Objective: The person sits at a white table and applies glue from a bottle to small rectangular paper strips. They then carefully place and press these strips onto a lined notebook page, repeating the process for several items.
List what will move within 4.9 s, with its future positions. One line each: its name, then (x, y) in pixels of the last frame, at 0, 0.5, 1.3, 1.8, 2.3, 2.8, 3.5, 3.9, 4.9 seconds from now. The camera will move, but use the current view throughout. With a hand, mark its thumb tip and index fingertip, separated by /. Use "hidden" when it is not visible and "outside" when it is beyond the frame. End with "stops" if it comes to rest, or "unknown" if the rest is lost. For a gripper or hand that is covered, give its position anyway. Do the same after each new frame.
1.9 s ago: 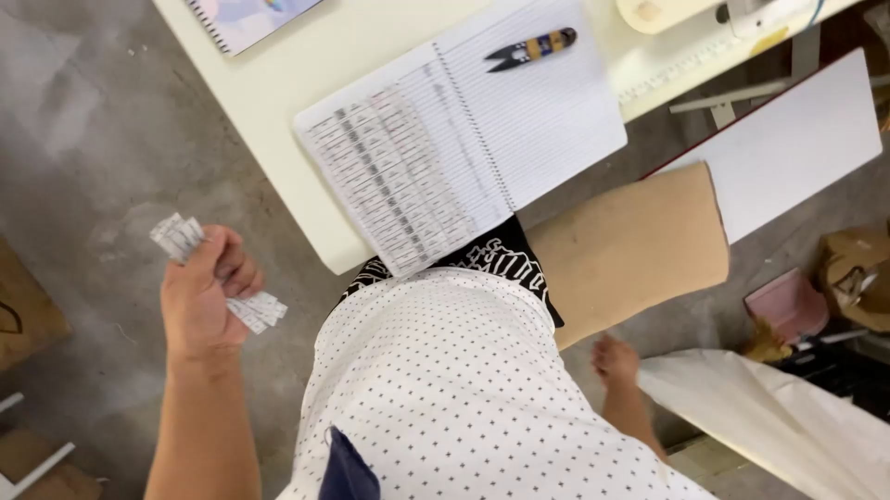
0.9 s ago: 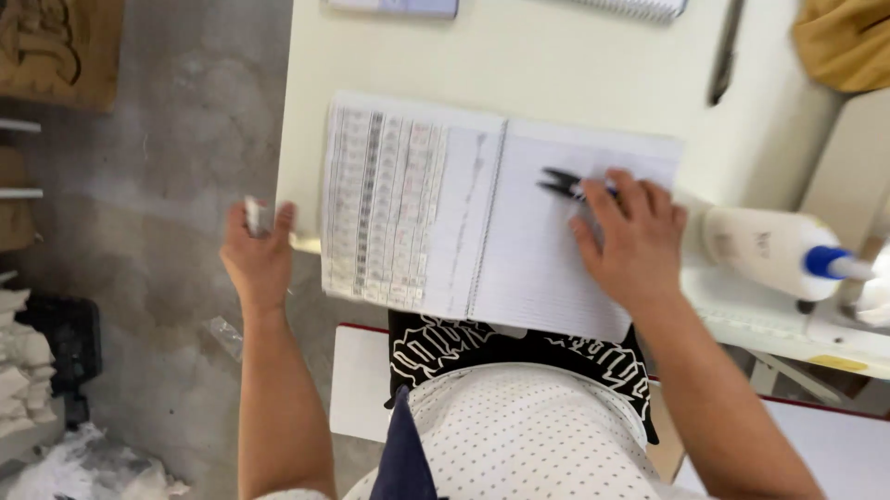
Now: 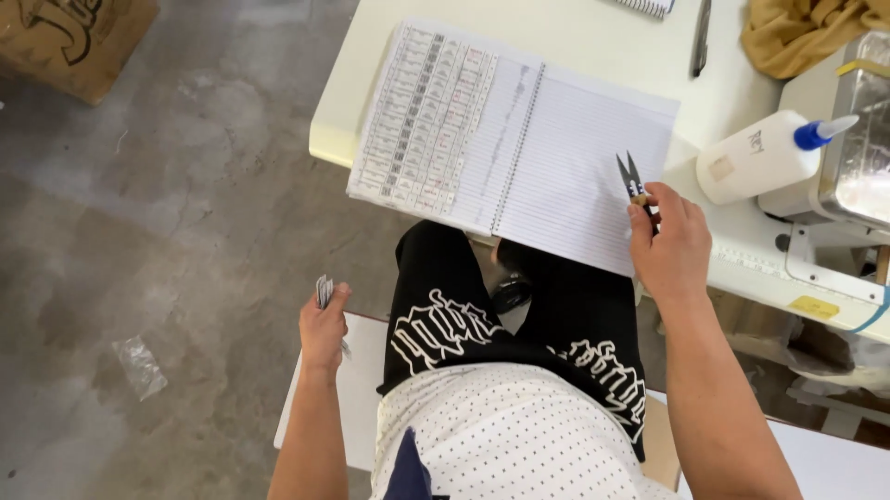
large open lined spiral notebook: (517, 150) (517, 150) (505, 152) (509, 133) stops
black thread snips with taped handle: (638, 194) (614, 57) (619, 46) stops
bundle of printed paper strips: (324, 294) (312, 235) (325, 182) (330, 148) (470, 205) (500, 230) (503, 232) (505, 234) (474, 227)
left hand: (343, 288)/(347, 298) (315, 205)/(325, 215) (349, 158)/(338, 171) (344, 114)/(351, 111) (469, 171)/(498, 173) (515, 194)/(538, 203) (525, 196)/(530, 216) (526, 201)/(532, 219) (485, 199)/(498, 199)
right hand: (633, 207)/(648, 188) (624, 74)/(630, 55) (579, 208)/(602, 175) (591, 241)/(613, 218) (587, 232)/(604, 219) (538, 206)/(542, 191) (530, 200)/(529, 201) (529, 203)/(528, 203) (571, 173)/(604, 150)

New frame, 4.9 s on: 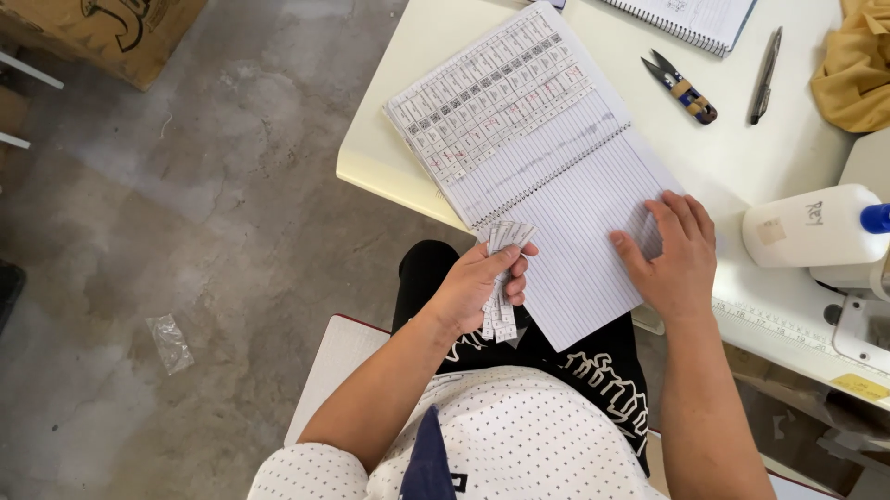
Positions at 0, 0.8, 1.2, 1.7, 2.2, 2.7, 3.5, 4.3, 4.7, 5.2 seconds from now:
large open lined spiral notebook: (551, 178) (551, 173) (551, 173) (549, 178) (523, 178) (544, 188) (560, 169) stops
bundle of printed paper strips: (502, 278) (519, 277) (467, 248) (470, 233) (429, 212) (442, 188) (534, 264) (544, 297) (539, 298) (542, 287)
left hand: (517, 250)/(530, 250) (546, 244)/(553, 245) (480, 219)/(489, 229) (481, 222)/(490, 237) (439, 198)/(447, 216) (448, 175)/(455, 183) (550, 231)/(558, 240) (552, 267)/(549, 264) (549, 270)/(539, 264) (553, 254)/(565, 244)
right hand: (612, 229)/(650, 205) (553, 237)/(549, 232) (743, 270)/(754, 281) (607, 263)/(625, 235) (566, 305)/(590, 275) (601, 270)/(627, 250) (614, 286)/(625, 274) (581, 296)/(562, 302) (554, 301)/(550, 300) (566, 285)/(565, 290)

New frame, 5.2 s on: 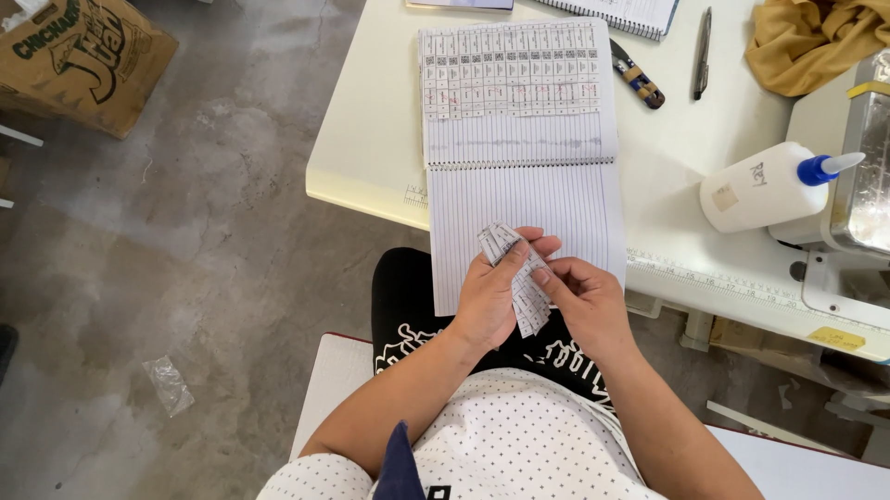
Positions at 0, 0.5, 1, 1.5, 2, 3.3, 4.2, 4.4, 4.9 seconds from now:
bundle of printed paper strips: (516, 278) (476, 230) (505, 177) (499, 179) (497, 181) (532, 193) (518, 205) (524, 202) (528, 203)
narrow paper strip with QR code: hidden (553, 181) (549, 126) (552, 126) (553, 126) (557, 115) stops
left hand: (522, 244)/(533, 233) (484, 199)/(501, 197) (512, 172)/(527, 145) (514, 180)/(527, 138) (514, 184)/(528, 140) (546, 145)/(555, 155) (519, 171)/(539, 168) (525, 163)/(540, 164) (519, 172)/(540, 165)
right hand: (539, 272)/(538, 277) (573, 202)/(574, 211) (578, 132)/(580, 141) (593, 127)/(608, 138) (595, 122)/(614, 132) (546, 195)/(545, 199) (555, 202)/(559, 206) (551, 206)/(552, 206) (551, 198)/(550, 197)

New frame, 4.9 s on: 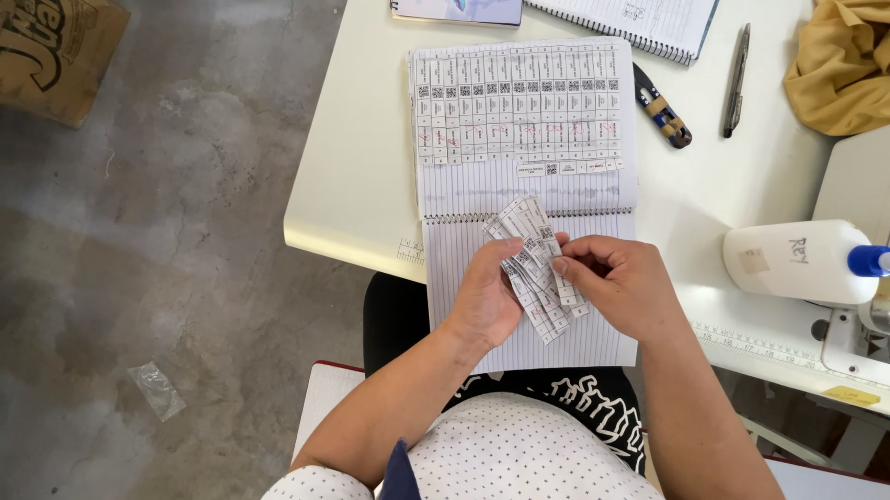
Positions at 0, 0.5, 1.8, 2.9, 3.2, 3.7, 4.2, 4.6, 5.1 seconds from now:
bundle of printed paper strips: (534, 269) (540, 276) (491, 241) (524, 112) (451, 184) (436, 234) (414, 236) (405, 242) (405, 240)
white glue bottle with blue cap: (801, 261) (801, 261) (801, 261) (801, 261) (801, 261) (795, 256) (743, 207) (785, 181) (791, 158)
narrow paper strip with QR code: (569, 167) (569, 167) (569, 167) (544, 79) (540, 148) (455, 181) (424, 191) (415, 196) (405, 198)
wide paper strip with two QR codes: hidden hidden (565, 188) (568, 179) (578, 179) (499, 196) (470, 206) (463, 208) (455, 203)
left hand: (525, 240)/(549, 223) (555, 243)/(568, 237) (502, 237)/(523, 194) (513, 131)/(515, 108) (517, 185)/(534, 168) (450, 238)/(461, 196) (420, 239)/(428, 205) (432, 224)/(425, 209) (407, 225)/(421, 219)
right hand: (560, 264)/(559, 261) (568, 254)/(580, 246) (593, 179)/(615, 156) (608, 179)/(638, 161) (607, 190)/(639, 169) (737, 262)/(807, 267) (749, 250)/(824, 224) (847, 203)/(805, 139) (812, 194)/(773, 159)

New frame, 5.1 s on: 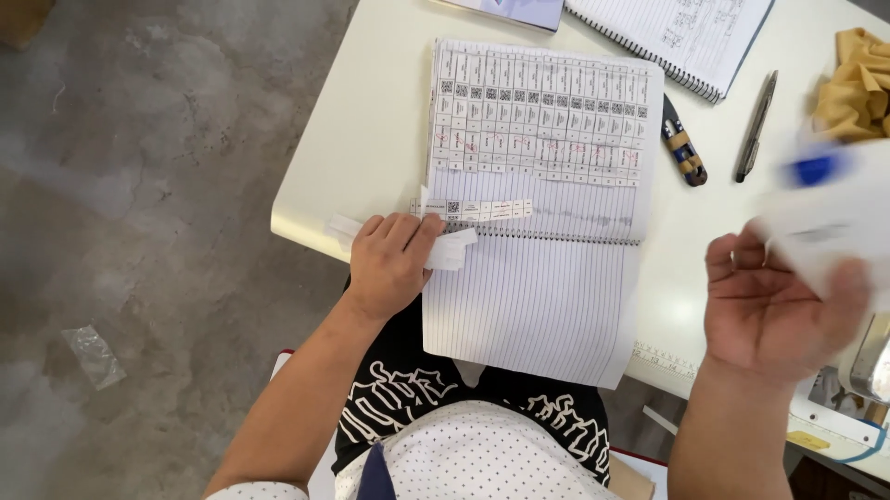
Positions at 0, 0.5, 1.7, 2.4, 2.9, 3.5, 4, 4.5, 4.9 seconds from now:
white glue bottle with blue cap: (832, 222) (682, 206) (667, 180) (661, 205) (715, 197) (701, 215) (751, 206) (739, 213) (762, 223)
wide paper strip with two QR codes: (473, 211) (468, 196) (474, 194) (473, 191) (475, 193) (471, 196) (456, 193) stops
left hand: (418, 227)/(434, 223) (419, 220)/(432, 216) (438, 217)/(435, 215) (440, 215)/(434, 211) (435, 215)/(436, 214) stops
right hand: (851, 264)/(809, 219) (658, 224)/(696, 204) (640, 203)/(676, 197) (636, 235)/(674, 227) (690, 219)/(721, 202) (674, 238)/(707, 226) (725, 226)/(752, 215) (707, 237)/(738, 223) (730, 245)/(758, 236)

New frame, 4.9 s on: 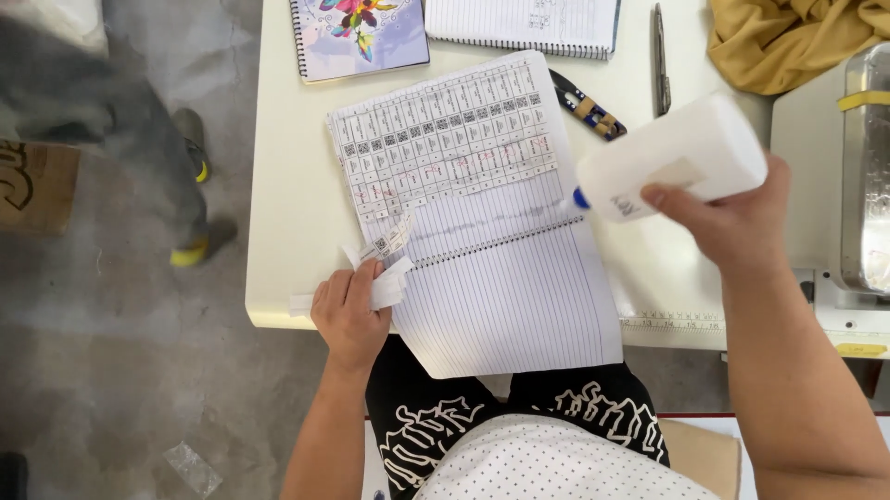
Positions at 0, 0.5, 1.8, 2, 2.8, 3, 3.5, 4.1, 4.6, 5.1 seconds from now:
bundle of printed paper strips: (367, 292) (367, 291) (397, 281) (405, 281) (453, 309) (425, 289) (461, 294) (459, 216) (454, 186) (456, 174)
white glue bottle with blue cap: (670, 160) (668, 160) (776, 153) (780, 153) (768, 165) stops
narrow paper strip with QR code: (350, 257) (352, 255) (396, 239) (406, 241) (460, 258) hidden hidden hidden hidden hidden
wide paper strip with two QR codes: (394, 235) (391, 236) (396, 216) (405, 211) (518, 240) (552, 239) (551, 267) (521, 198) (519, 179) (519, 169)
left hand: (377, 264)/(373, 263) (379, 264)/(374, 262) (427, 263)/(418, 260) (433, 267)/(426, 262) (472, 292)/(476, 283) (451, 280)/(444, 270) (482, 291)/(486, 286) (458, 213)/(457, 208) (462, 192)/(450, 200) (464, 179)/(453, 185)
right hand: (654, 190)/(681, 171) (653, 189)/(675, 164) (769, 176)/(738, 162) (773, 179)/(736, 165) (530, 220)/(533, 209) (577, 224)/(581, 216) (592, 249)/(596, 243) (569, 184)/(580, 189) (569, 166)/(582, 176) (573, 153)/(582, 165)

